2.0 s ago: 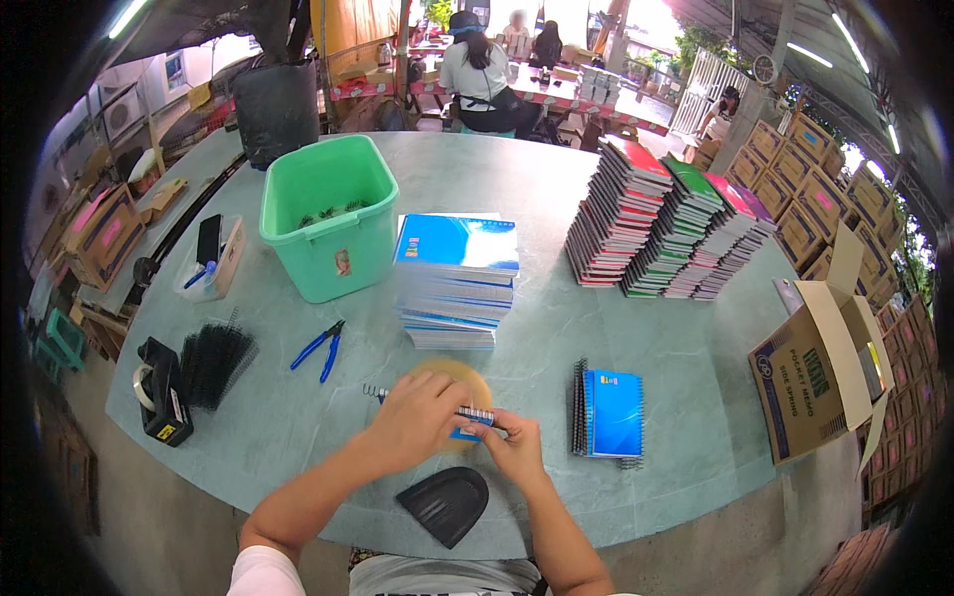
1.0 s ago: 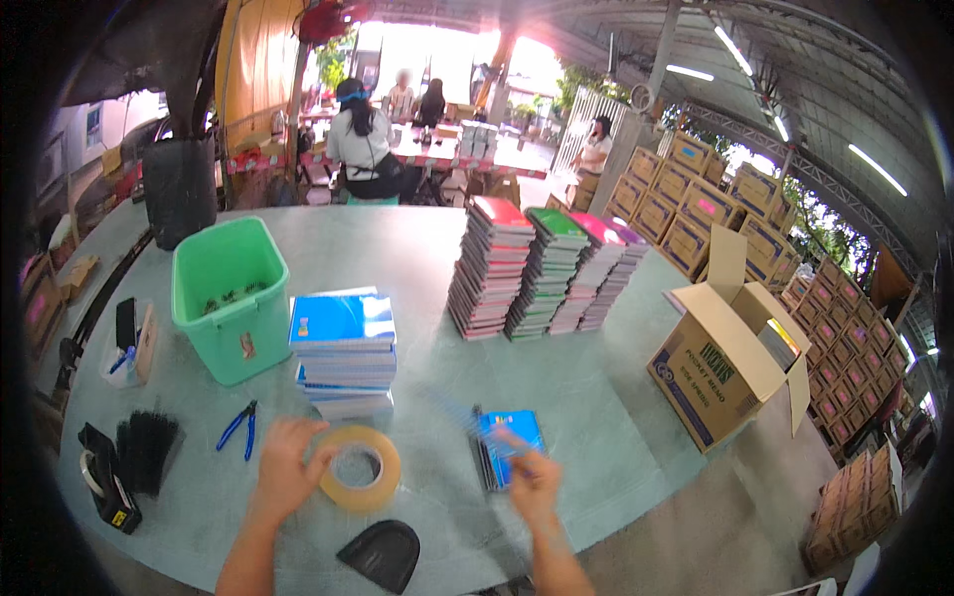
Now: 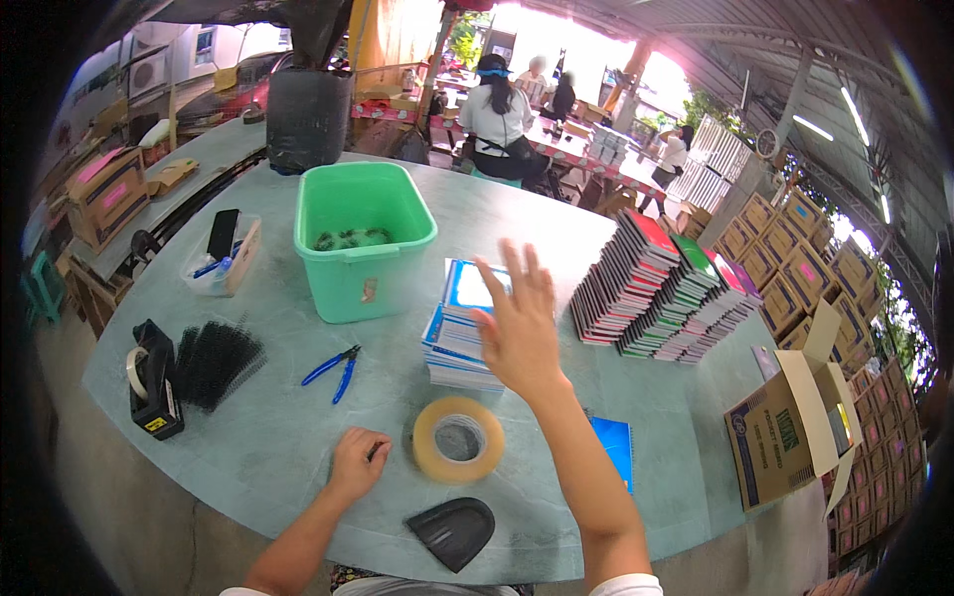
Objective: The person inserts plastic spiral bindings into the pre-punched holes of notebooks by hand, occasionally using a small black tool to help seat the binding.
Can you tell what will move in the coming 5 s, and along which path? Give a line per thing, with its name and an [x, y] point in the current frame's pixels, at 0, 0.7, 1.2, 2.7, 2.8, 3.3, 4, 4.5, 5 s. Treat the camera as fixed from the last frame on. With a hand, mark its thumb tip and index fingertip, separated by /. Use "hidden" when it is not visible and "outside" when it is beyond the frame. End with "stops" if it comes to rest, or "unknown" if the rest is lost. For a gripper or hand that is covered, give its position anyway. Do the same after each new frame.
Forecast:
blue pocket notebook: [480, 289] [507, 294] [475, 431] [469, 449] [469, 449] [464, 446] [473, 441] [470, 441] [464, 447]
black curved rubber tool: [453, 532] [453, 532] [453, 532] [453, 532] [453, 532] [453, 532] [437, 454] [421, 458] [438, 491]
black spiral binding coil: hidden hidden hidden [390, 443] [389, 443] [402, 431] [386, 414] [379, 427] [396, 427]
left hand: [388, 448]/[385, 443] [393, 443]/[388, 433] [462, 446]/[458, 427] [411, 441]/[407, 428] [412, 438]/[406, 426] [415, 439]/[414, 420] [425, 475]/[434, 442] [398, 448]/[411, 421] [425, 455]/[437, 439]
right hand: [490, 312]/[490, 265] [490, 276]/[471, 255] [501, 445]/[503, 427] [481, 457]/[476, 440] [479, 457]/[475, 441] [476, 454]/[471, 436] [478, 451]/[475, 433] [482, 449]/[479, 433] [477, 455]/[475, 440]

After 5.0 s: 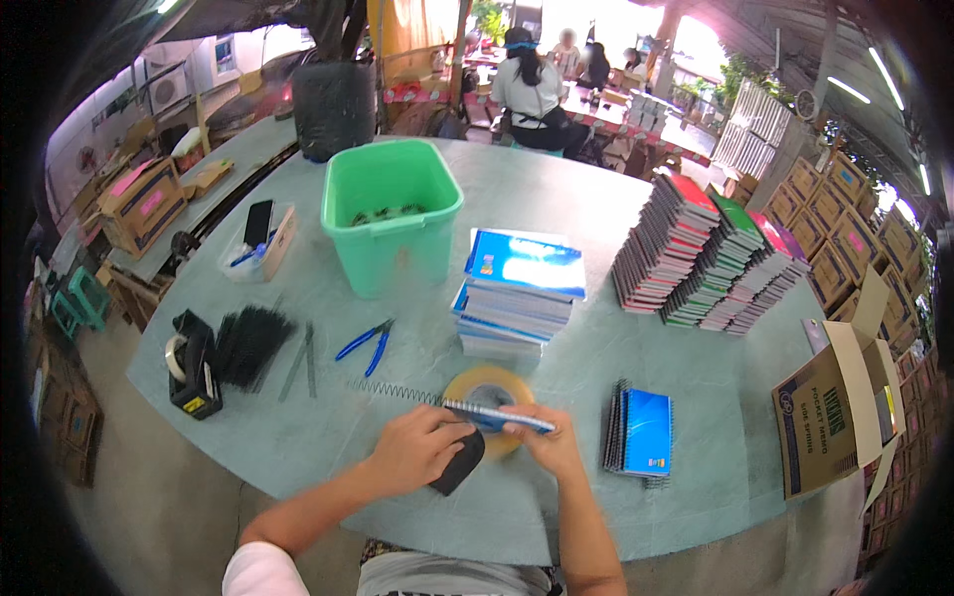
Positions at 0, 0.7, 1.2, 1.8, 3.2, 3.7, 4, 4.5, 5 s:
blue pocket notebook: [498, 419] [503, 418] [519, 424] [500, 420] [470, 406] [518, 398] [634, 410] [646, 428] [654, 430]
black curved rubber tool: [458, 460] [459, 395] [493, 404] [475, 507] stops
black spiral binding coil: [425, 396] [499, 410] [524, 421] [498, 413] [476, 393] [534, 390] [669, 415] [672, 429] [675, 433]
left hand: [450, 424]/[461, 408] [459, 404]/[468, 383] [483, 409]/[491, 385] [492, 426]/[489, 407] [532, 435]/[542, 422] [511, 432]/[514, 414] [553, 465]/[566, 434] [473, 435]/[476, 421] [439, 408]/[437, 404]
right hand: [506, 426]/[505, 410] [506, 424]/[503, 405] [508, 430]/[503, 408] [516, 428]/[514, 405] [521, 436]/[521, 420] [561, 421]/[583, 397] [642, 425]/[650, 402] [667, 437]/[680, 419] [508, 286]/[495, 255]

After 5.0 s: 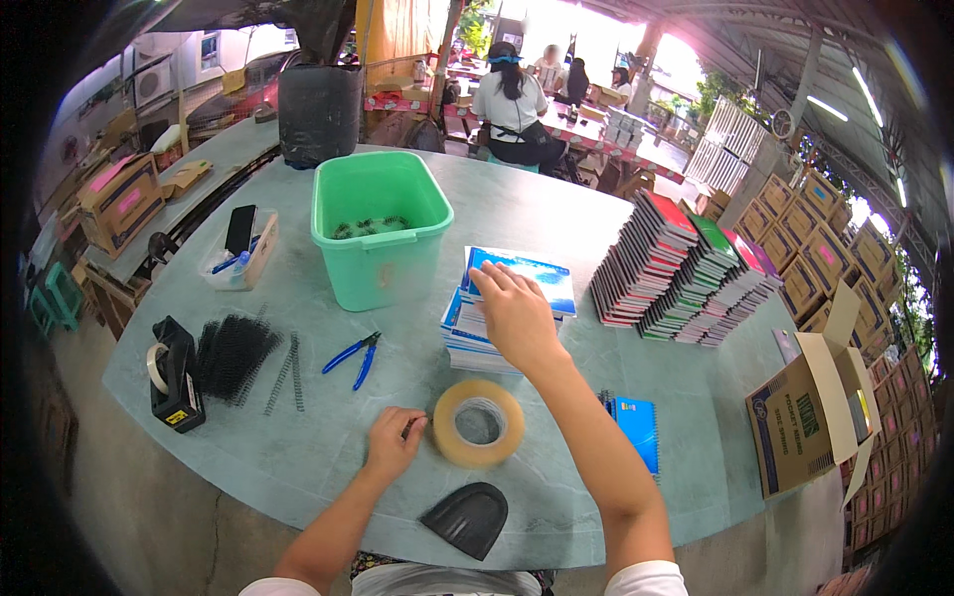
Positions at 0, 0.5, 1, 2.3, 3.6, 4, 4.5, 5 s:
blue pocket notebook: [522, 282] [511, 292] [503, 428] [484, 429] [484, 428] [484, 431] [478, 425] [506, 414]
black curved rubber tool: [468, 519] [468, 519] [468, 519] [468, 519] [468, 519] [468, 519] [468, 518] [427, 407]
black spiral binding coil: [280, 378] [280, 378] [280, 378] [401, 427] [400, 419] [414, 416] [388, 415] hidden
left hand: [422, 423]/[420, 419] [464, 407]/[463, 394] [484, 443]/[482, 423] [421, 418]/[420, 432] [429, 418]/[424, 409] [429, 429]/[429, 411] [475, 512]/[490, 479] [436, 410]/[445, 384]
right hand: [492, 303]/[480, 272] [517, 329]/[517, 296] [505, 434]/[513, 424] [494, 436]/[491, 420] [496, 436]/[491, 424] [495, 435]/[493, 419] [491, 433]/[492, 416] [519, 423]/[521, 410]

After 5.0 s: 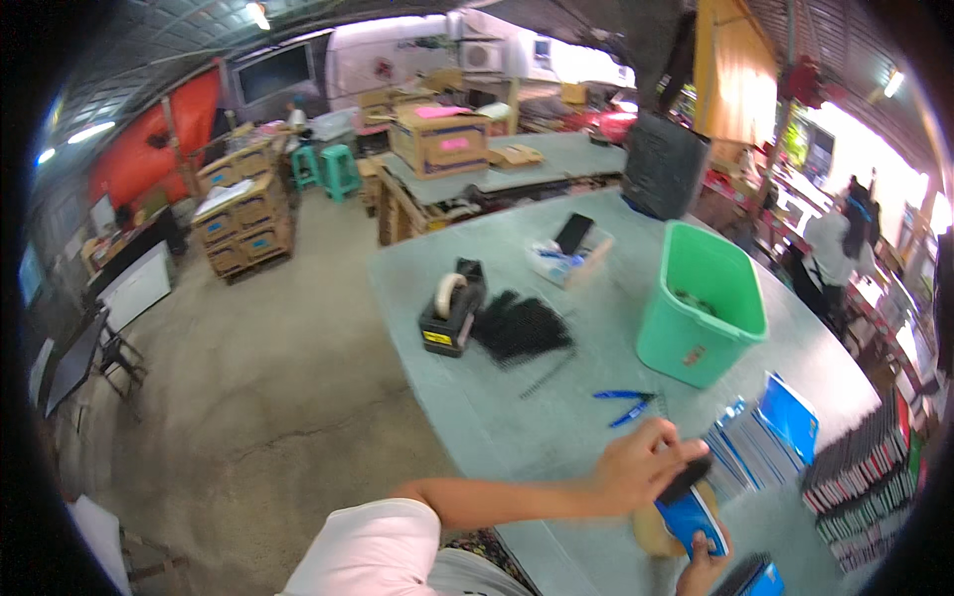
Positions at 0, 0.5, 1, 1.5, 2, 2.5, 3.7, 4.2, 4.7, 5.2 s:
blue pocket notebook: [692, 520] [676, 522] [681, 528] [680, 541] [690, 521] [683, 526] [664, 511] outside stops
blue pocket notebook: [790, 417] [790, 417] [790, 417] [790, 417] [790, 417] [790, 417] [790, 417] [790, 417] [790, 417] [767, 427]
black curved rubber tool: [681, 475] [677, 475] [688, 518] [705, 523] [594, 585] stops
black spiral binding coil: hidden hidden hidden hidden [700, 490] [697, 518] [661, 496] [749, 587] stops
left hand: [671, 482]/[696, 466] [661, 485]/[688, 469] [670, 503]/[696, 490] [685, 519]/[712, 506] [671, 537]/[688, 519] [678, 525]/[693, 506] [694, 552]/[707, 540] [677, 528]/[688, 516] [637, 514]/[642, 507] [632, 502]/[638, 490]
right hand: [695, 533]/[703, 524] [678, 531]/[687, 519] [677, 530]/[682, 517] [671, 535]/[680, 517] [692, 532]/[702, 514] [695, 536]/[707, 522] [681, 540]/[688, 530] outside [770, 528]/[790, 508] [728, 444]/[732, 415]

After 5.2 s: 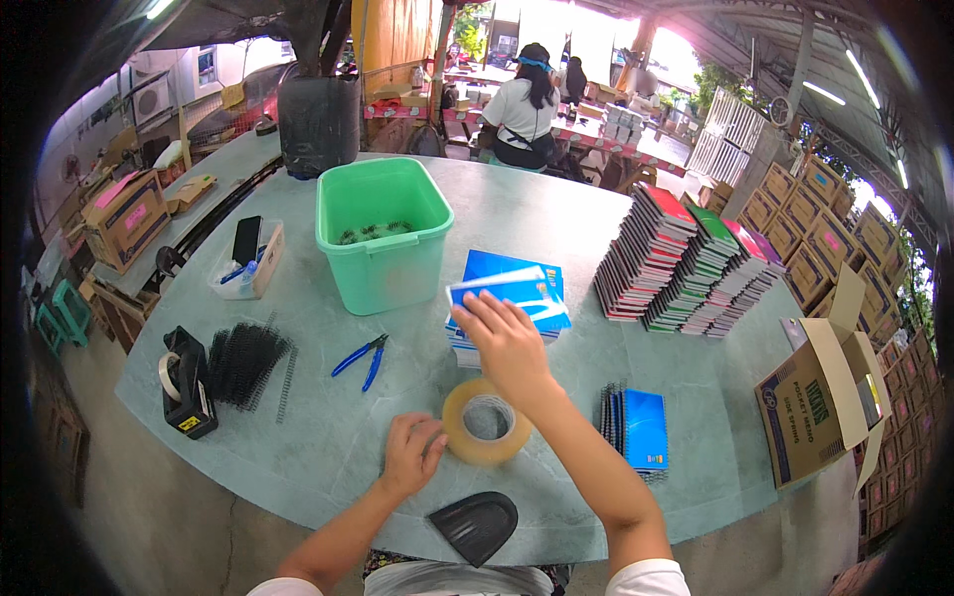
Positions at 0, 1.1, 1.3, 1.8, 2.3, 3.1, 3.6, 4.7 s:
blue pocket notebook: [507, 301] [495, 431] [498, 431] [494, 422] stops
black curved rubber tool: [477, 524] [477, 524] [477, 524] [477, 524] [477, 524] [477, 524] [477, 524] [472, 478]
black spiral binding coil: [286, 384] [286, 384] [286, 384] [289, 374] [298, 393] [416, 421] [411, 421] [426, 400]
left hand: [441, 438]/[434, 426] [474, 442]/[468, 425] [373, 380]/[367, 369] [307, 381]/[294, 371] [309, 391]/[294, 384] [436, 418]/[431, 413] [436, 418]/[429, 408] [459, 494]/[472, 462]
right hand: [475, 339]/[456, 314] [494, 442]/[491, 426] [501, 442]/[499, 424] [503, 433]/[500, 415] stops

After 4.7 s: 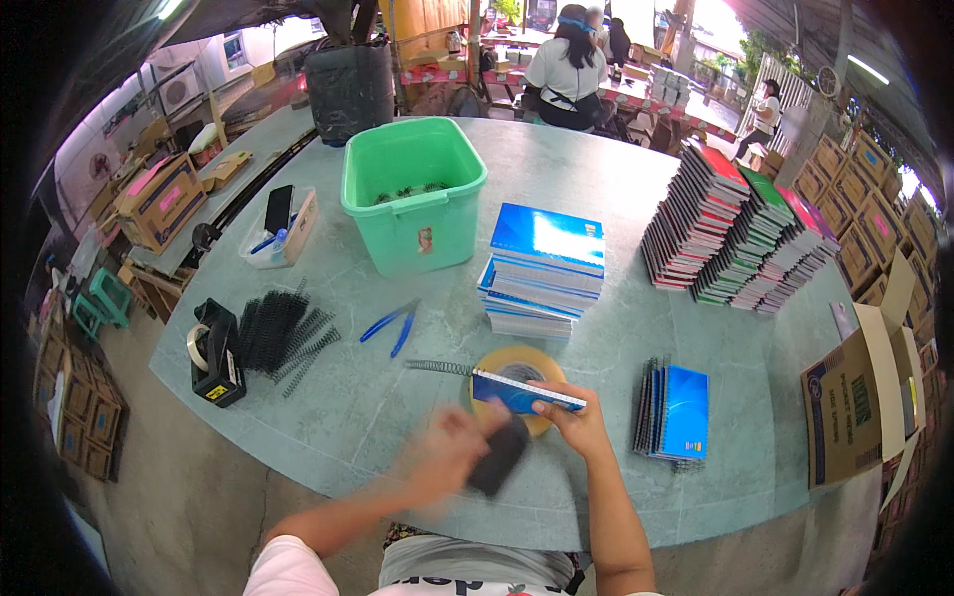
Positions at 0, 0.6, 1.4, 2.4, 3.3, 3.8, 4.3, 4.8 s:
blue pocket notebook: [523, 393] [527, 397] [527, 398] [519, 390] [490, 383] [522, 387] [688, 400] [683, 409]
black curved rubber tool: [496, 454] [445, 377] [474, 374] [506, 489] stops
black spiral binding coil: [452, 368] [479, 376] [519, 388] [515, 377] [497, 370] [534, 368] [715, 410] [706, 415]
left hand: [483, 469]/[499, 436] [453, 396]/[459, 369] [475, 387]/[485, 364] [512, 475]/[519, 454] [567, 416]/[575, 401] [512, 394]/[509, 371] [553, 419]/[563, 394] [457, 407]/[460, 383]
right hand: [532, 406]/[530, 385] [531, 412]/[528, 392] [527, 414]/[524, 394] [536, 403]/[531, 383] [547, 410]/[539, 400] [565, 393]/[568, 374] [699, 408]/[707, 390] [711, 408]/[730, 381]

